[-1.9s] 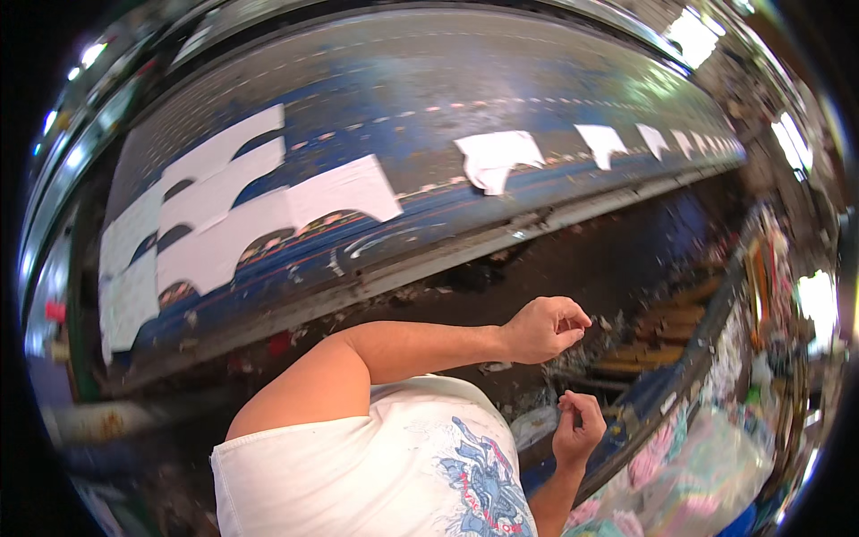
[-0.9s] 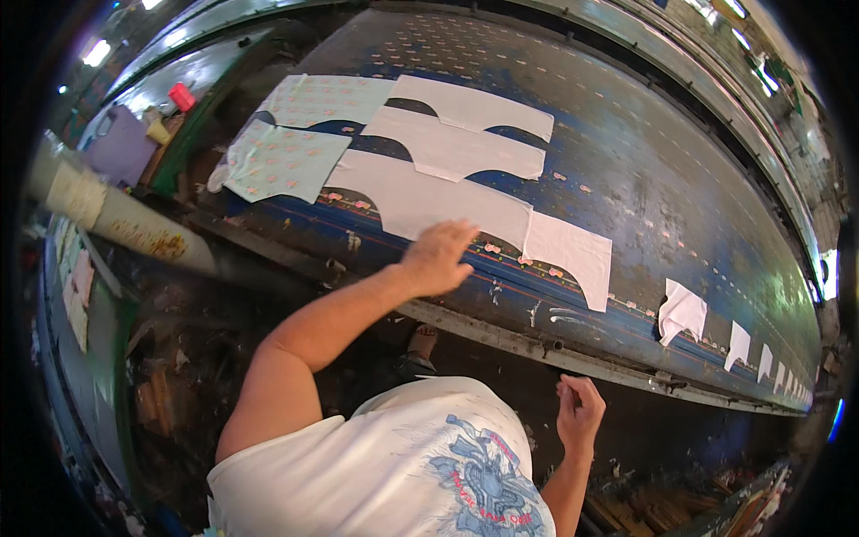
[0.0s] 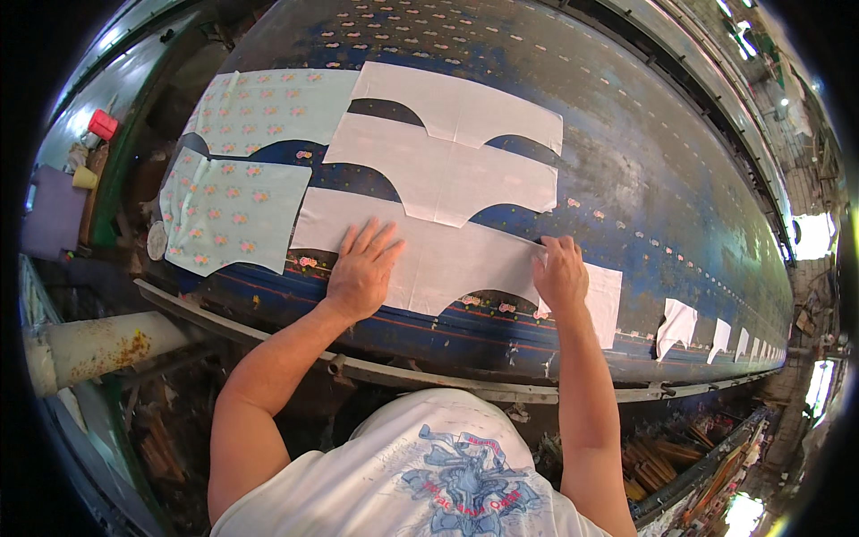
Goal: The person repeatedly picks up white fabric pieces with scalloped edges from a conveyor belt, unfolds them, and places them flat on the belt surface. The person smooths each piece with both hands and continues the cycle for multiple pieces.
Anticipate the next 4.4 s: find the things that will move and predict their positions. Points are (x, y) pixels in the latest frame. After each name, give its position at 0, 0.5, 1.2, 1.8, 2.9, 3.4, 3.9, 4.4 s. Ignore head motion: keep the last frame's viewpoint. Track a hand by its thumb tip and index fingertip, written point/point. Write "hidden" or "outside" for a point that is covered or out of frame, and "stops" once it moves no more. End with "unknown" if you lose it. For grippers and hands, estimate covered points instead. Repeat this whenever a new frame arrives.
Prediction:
white scalloped fabric piece: (429, 262) (430, 262) (430, 255) (427, 254) (412, 258) (413, 250) (421, 261) (421, 261)
left hand: (389, 265)/(400, 244) (386, 263)/(399, 245) (357, 291)/(381, 265) (353, 293)/(376, 262) (281, 284)/(279, 274) (272, 281)/(270, 274) (273, 283)/(272, 275) (301, 272)/(300, 257)
right hand: (540, 255)/(544, 247) (542, 252)/(548, 249) (536, 242)/(539, 239) (532, 240)/(535, 237) (447, 320)/(437, 311) (449, 288)/(441, 281) (437, 361)/(433, 360) (468, 343)/(471, 339)

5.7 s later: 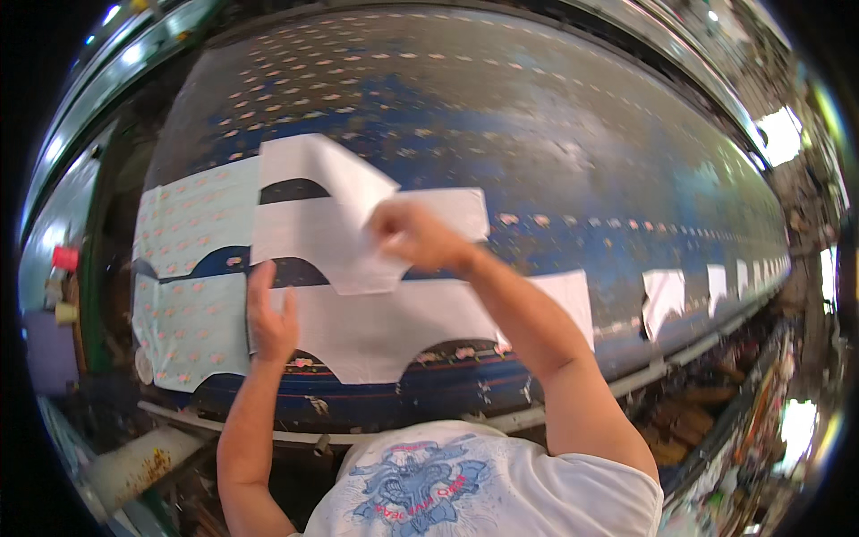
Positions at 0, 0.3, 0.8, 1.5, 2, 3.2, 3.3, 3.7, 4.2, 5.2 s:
white scalloped fabric piece: (346, 181) (367, 336) (526, 349) (611, 301) stops
white scalloped fabric piece: (336, 242) (336, 242) (336, 242) (336, 242) (362, 230) (363, 267) (364, 267) (375, 223) (378, 208) (372, 211)
white scalloped fabric piece: (373, 329) (373, 329) (373, 329) (373, 329) (373, 329) (373, 329) (373, 329) (373, 329) (373, 329) (358, 382)
left hand: (293, 291)/(280, 263) (290, 259)/(294, 247) (404, 344)/(408, 341) (356, 300)/(357, 280) (327, 278)/(308, 240) (249, 233)/(255, 234) (247, 235)/(255, 236) (266, 194)/(266, 202) (265, 178)/(263, 184) (269, 337)/(279, 326)
right hand: (395, 237)/(396, 235) (475, 376)/(451, 365) (632, 312)/(630, 307) (709, 290)/(712, 284) (494, 208)/(503, 211) (513, 253)/(517, 250) (513, 260)/(515, 257) (508, 206)/(502, 193) (503, 195)/(500, 171) (467, 452)/(460, 449)

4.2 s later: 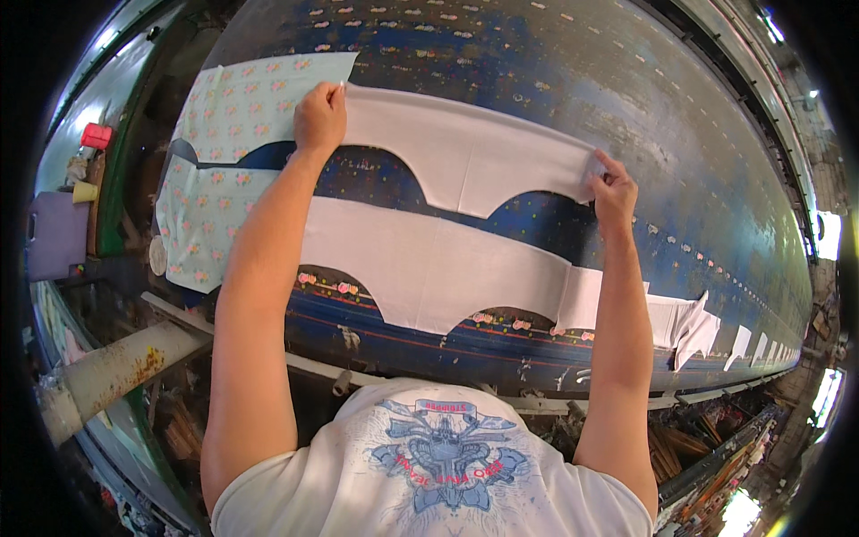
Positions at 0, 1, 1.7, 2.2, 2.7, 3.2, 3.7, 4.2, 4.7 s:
white scalloped fabric piece: (427, 268) (400, 334) (430, 251) (396, 348) (426, 259) (432, 243) (426, 260) (426, 257) (429, 247)
left hand: (342, 87)/(337, 93) (311, 261)/(326, 252) (303, 197)/(294, 197) (255, 259)/(265, 259) (295, 195)/(293, 195) (303, 180)/(299, 178) (277, 191)/(281, 191) (297, 191)/(293, 192) (304, 186)/(298, 184)
right hand: (590, 177)/(594, 153) (496, 432)/(491, 428) (567, 246)/(562, 257) (561, 379)/(559, 373) (572, 249)/(558, 257) (576, 234)/(562, 243) (570, 306)/(571, 270) (560, 294)/(564, 255) (561, 282)/(564, 243)

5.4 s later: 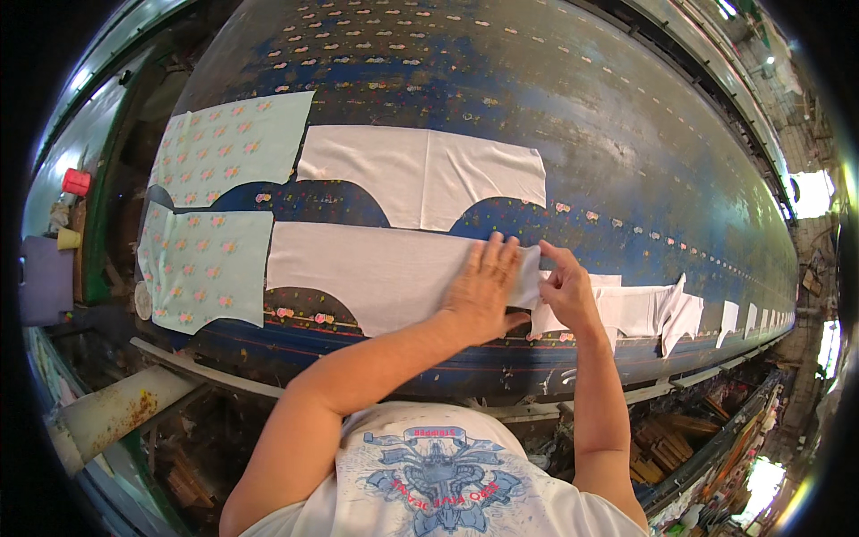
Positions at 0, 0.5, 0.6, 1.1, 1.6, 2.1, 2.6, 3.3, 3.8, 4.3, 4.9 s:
white scalloped fabric piece: (424, 172) (422, 176) (426, 175) (394, 276) (409, 189) (415, 179) (415, 181) (422, 178) (420, 178) (424, 171) (424, 171)
left hand: (524, 317)/(517, 251) (431, 318)/(423, 252) (383, 273)/(360, 218) (296, 190)/(303, 182) (303, 136)/(300, 136) (305, 130)/(301, 131) (309, 130)/(305, 133) (313, 128)/(307, 132) (339, 140)/(322, 106) (533, 214)/(522, 157) (339, 163)/(306, 127)
right hand: (545, 281)/(541, 246) (535, 163)/(545, 167) (527, 160)/(534, 165) (562, 320)/(568, 312) (536, 198)/(539, 170) (542, 181)/(539, 152) (546, 185)/(542, 156) (552, 183)/(551, 155) (547, 182)/(546, 156) (480, 170)/(476, 136) (495, 175)/(531, 149)

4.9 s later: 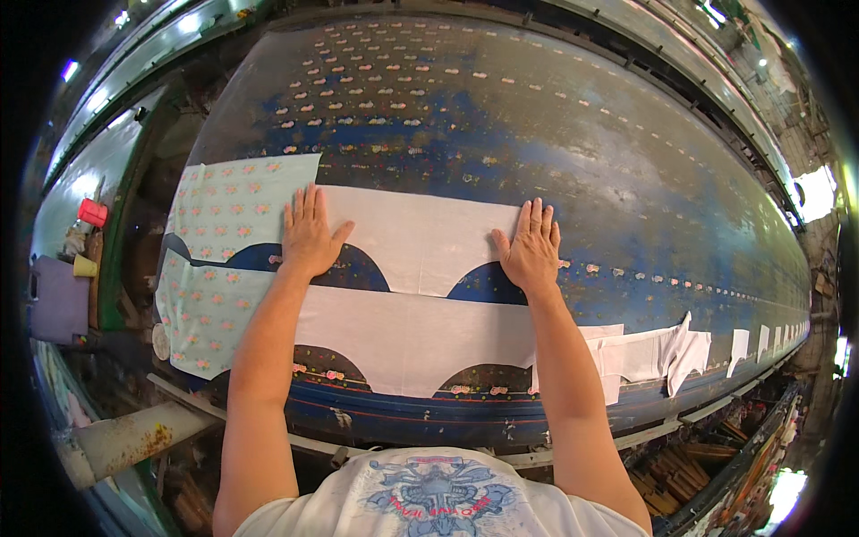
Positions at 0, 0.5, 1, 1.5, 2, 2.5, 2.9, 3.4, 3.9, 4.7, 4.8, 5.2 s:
white scalloped fabric piece: (636, 356) (636, 356) (636, 356) (635, 349) (628, 409) (635, 420) (721, 396) stops
white scalloped fabric piece: (591, 342) (591, 342) (591, 342) (591, 342) (591, 342) (591, 342) (579, 343) (594, 359) (610, 407) (631, 441) (627, 439) (643, 454)
left hand: (347, 224)/(316, 188) (456, 350)/(455, 297) (474, 354)/(474, 317) (573, 338)/(572, 325) (613, 416)/(612, 416) (558, 389)/(562, 368) (555, 335)/(550, 318) (572, 354)/(571, 356) (621, 389)/(624, 373) (548, 463)/(555, 459) (550, 462)/(557, 456) (567, 479)/(567, 483)
right hand: (497, 232)/(531, 203) (505, 292)/(535, 261) (604, 372)/(613, 363) (661, 349)/(663, 343) (625, 393)/(627, 387) (654, 419)/(655, 410) (737, 396)/(741, 389) (715, 358)/(724, 347) (603, 374)/(596, 369) (675, 424)/(680, 419) (675, 423)/(680, 419) (692, 422)/(689, 416)

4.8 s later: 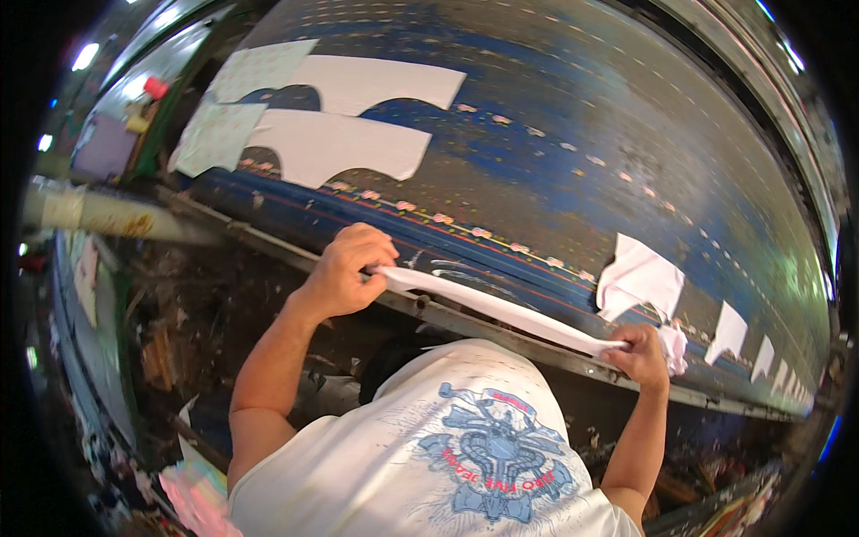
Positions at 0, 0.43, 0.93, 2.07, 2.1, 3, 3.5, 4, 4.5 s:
white scalloped fabric piece: (499, 309) (513, 336) (517, 292) (533, 315) (532, 308) (522, 214) (522, 210) (537, 211) (528, 206)
left hand: (380, 271)/(386, 263) (396, 311)/(389, 308) (387, 229)/(381, 226) (409, 253)/(413, 250) (402, 241)/(405, 239) (419, 139)/(413, 141) (423, 136)/(416, 136) (530, 231)/(518, 168) (618, 284)/(625, 230)
right hand: (602, 356)/(612, 354) (628, 365)/(625, 355) (632, 323)/(624, 325) (641, 356)/(631, 353) (640, 346)/(631, 344) (636, 222)/(625, 230) (630, 215)/(624, 217) (626, 249)/(627, 226) (655, 253)/(661, 228)

